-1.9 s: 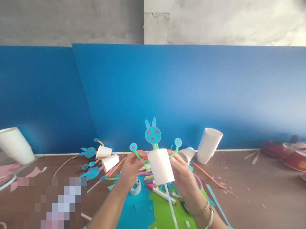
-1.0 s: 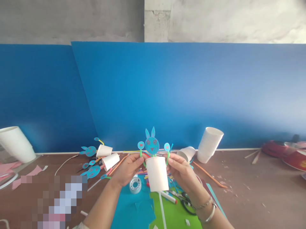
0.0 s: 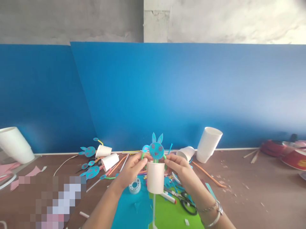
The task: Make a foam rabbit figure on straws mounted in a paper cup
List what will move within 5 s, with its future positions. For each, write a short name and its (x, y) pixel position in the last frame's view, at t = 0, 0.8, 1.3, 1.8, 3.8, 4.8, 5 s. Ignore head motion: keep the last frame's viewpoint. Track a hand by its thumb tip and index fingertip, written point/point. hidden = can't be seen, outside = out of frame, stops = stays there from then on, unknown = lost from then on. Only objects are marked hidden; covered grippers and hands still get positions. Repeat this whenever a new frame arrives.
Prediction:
paper cup with blue foam rabbit on straws: (156, 172) (154, 175) (155, 177) (157, 180) (143, 153) (144, 154) (145, 154)
black-handled scissors: (184, 200) (184, 200) (184, 200) (184, 200) (184, 200) (178, 195) (179, 196)
left hand: (149, 157)/(153, 162) (153, 157)/(152, 155) (156, 158)/(154, 155) (145, 155)/(146, 152) (147, 153)/(145, 150) stops
right hand: (163, 160)/(161, 163) (160, 158)/(157, 165) (161, 157)/(159, 167) (161, 157)/(157, 159) (189, 195)/(182, 192) (190, 197)/(180, 194) (189, 196)/(179, 196)

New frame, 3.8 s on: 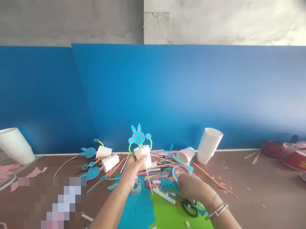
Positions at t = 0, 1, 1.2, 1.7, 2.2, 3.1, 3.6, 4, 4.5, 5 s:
paper cup with blue foam rabbit on straws: (142, 154) (141, 155) (142, 155) (146, 158) (147, 158) (146, 157) (143, 154) (126, 146) (122, 151) (122, 152)
black-handled scissors: (185, 204) (179, 196) (179, 196) (162, 187) (160, 184) (159, 183) (159, 185) (155, 201) (161, 206) (162, 210)
left hand: (147, 154)/(145, 151) (149, 155)/(148, 151) (149, 155)/(147, 150) (153, 161)/(150, 156) (154, 162)/(150, 155) (153, 161)/(149, 156) (147, 157)/(143, 153) (129, 149)/(123, 148) (123, 153)/(117, 154) (121, 154)/(115, 157)
right hand: (189, 196)/(182, 193) (190, 198)/(180, 195) (189, 196)/(179, 197) (166, 198)/(162, 184) (165, 194)/(160, 183) (163, 191)/(161, 181) (164, 195)/(161, 184) (162, 211)/(159, 199) (167, 213)/(163, 206) (173, 226)/(165, 203)

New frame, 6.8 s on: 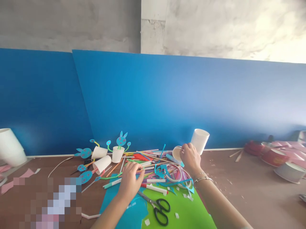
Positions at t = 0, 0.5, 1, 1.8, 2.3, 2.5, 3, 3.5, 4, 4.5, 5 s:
empty white paper cup: (178, 153) (175, 150) (146, 165) (122, 168) (125, 186) (127, 188) (118, 177) (110, 181) stops
roll of clear tape: hidden hidden hidden (140, 180) (140, 204) (154, 181) (149, 212) (153, 204) outside outside outside
left hand: (142, 170)/(143, 172) (139, 167)/(140, 166) (148, 175)/(143, 157) (126, 175)/(122, 164) (130, 188)/(127, 182) (133, 192)/(130, 185) (122, 185)/(114, 174) outside outside/(148, 210) outside/(154, 218) outside/(154, 215)
right hand: (183, 149)/(182, 150) (181, 147)/(179, 151) (153, 158)/(150, 168) (144, 186)/(140, 183) (143, 201)/(142, 204) (156, 180)/(154, 183) (153, 226)/(149, 222) (157, 215)/(153, 211) outside/(148, 214) (165, 182)/(162, 187) (157, 184)/(158, 185)

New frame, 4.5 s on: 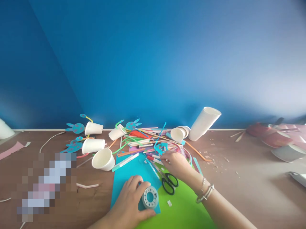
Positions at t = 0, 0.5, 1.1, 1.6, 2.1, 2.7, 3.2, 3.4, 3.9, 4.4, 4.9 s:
white marker with purple end: hidden hidden hidden hidden (163, 146) (165, 168) (161, 172) (160, 172) (156, 171) (140, 179) (136, 180)
left hand: (151, 216)/(151, 188) (147, 226)/(151, 186) (153, 215)/(152, 190) (150, 213)/(151, 190) (150, 218)/(149, 186) outside/(160, 211) (154, 228)/(157, 210) (155, 228)/(157, 209) outside/(158, 208) outside/(158, 207) outside/(157, 207)
right hand: (164, 159)/(160, 162) (155, 160)/(156, 161) (155, 152)/(152, 151) (153, 151)/(153, 151) (163, 153)/(154, 145) (156, 160)/(151, 169) (150, 167)/(152, 180) (148, 171)/(151, 179) (144, 177)/(148, 178) (137, 187)/(142, 187) (135, 189)/(143, 187)

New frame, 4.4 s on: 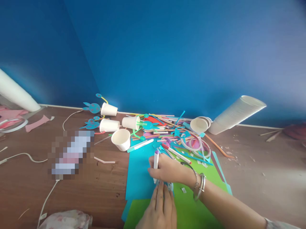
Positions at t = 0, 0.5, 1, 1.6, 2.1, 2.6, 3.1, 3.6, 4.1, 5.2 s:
white marker with purple end: (156, 165) (151, 164) (155, 161) (159, 158) (171, 161) (187, 180) (195, 193) (183, 197) (179, 192) outside
left hand: (170, 212)/(171, 191) (172, 211)/(170, 191) (169, 213)/(170, 191) (170, 213)/(171, 192) (169, 215)/(172, 192) (173, 218)/(171, 193) (174, 218)/(171, 192) (170, 212)/(171, 191) (167, 193)/(166, 180) (168, 194)/(165, 182)
right hand: (152, 171)/(158, 172) (150, 173)/(158, 172) (152, 168)/(159, 169) (155, 165)/(161, 166) (163, 164)/(170, 168) (173, 172)/(181, 180) (180, 181)/(184, 191) (175, 194)/(165, 181) (173, 192)/(168, 175) (169, 228)/(159, 228)

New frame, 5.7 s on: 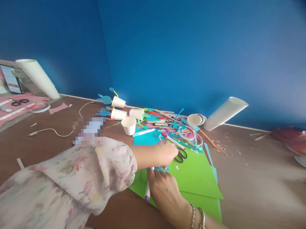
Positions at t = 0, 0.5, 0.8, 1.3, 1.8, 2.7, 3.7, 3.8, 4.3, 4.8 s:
roll of clear tape: hidden hidden hidden hidden hidden hidden (153, 147) (150, 147) (148, 147) (149, 139)
white marker with purple end: (149, 186) (148, 181) (149, 182) (159, 189) (169, 181) (187, 166) (189, 157) (187, 156) (181, 156) (183, 157)
left hand: (163, 168)/(167, 159) (164, 161)/(169, 158) (164, 162)/(168, 159) (163, 168)/(166, 159) (164, 166)/(165, 160) (165, 163)/(165, 163) (145, 151)/(153, 144) (143, 150)/(152, 142) (142, 153)/(153, 142) (159, 157)/(172, 148)
right hand: (157, 177)/(149, 175) (157, 172)/(151, 173) (158, 174)/(152, 175) (166, 195)/(155, 179) unknown

